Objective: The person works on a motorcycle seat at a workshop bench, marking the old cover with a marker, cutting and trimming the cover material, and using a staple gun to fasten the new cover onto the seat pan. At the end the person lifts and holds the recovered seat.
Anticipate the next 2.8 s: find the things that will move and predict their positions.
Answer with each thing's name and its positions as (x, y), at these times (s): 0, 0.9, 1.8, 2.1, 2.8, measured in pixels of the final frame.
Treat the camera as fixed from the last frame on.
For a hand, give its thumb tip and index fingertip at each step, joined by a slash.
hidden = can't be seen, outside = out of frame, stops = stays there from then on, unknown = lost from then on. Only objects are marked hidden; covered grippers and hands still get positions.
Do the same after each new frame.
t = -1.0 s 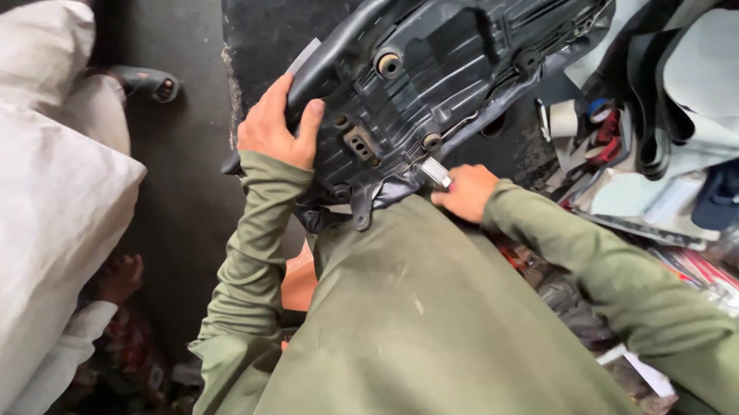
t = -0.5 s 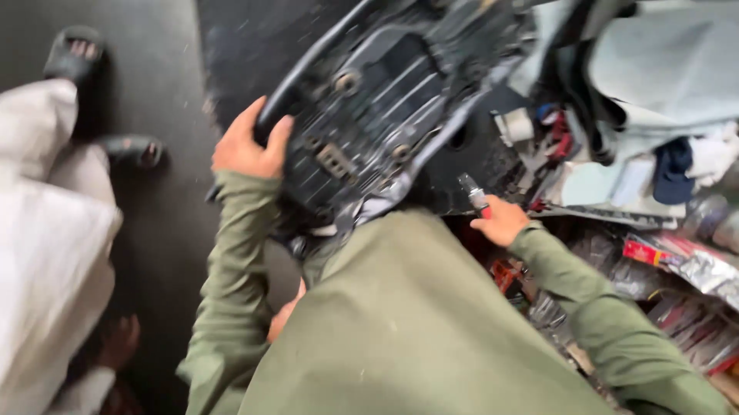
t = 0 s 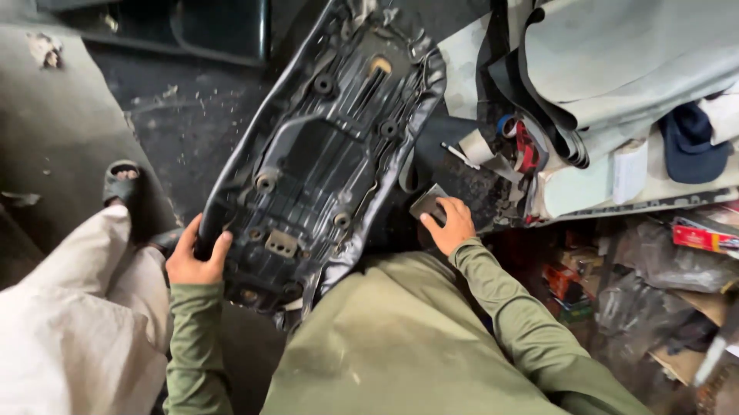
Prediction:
black motorcycle seat: (326, 159) (342, 125) (345, 147) (329, 232) (330, 178)
left hand: (226, 233)/(202, 216) (191, 225)/(206, 208) (187, 305)/(182, 299) (110, 414)/(88, 366) (216, 295)/(204, 303)
right hand: (425, 217)/(441, 197) (449, 47)/(443, 63) outside/(474, 14) (524, 43)/(488, 17) (300, 250)/(278, 208)

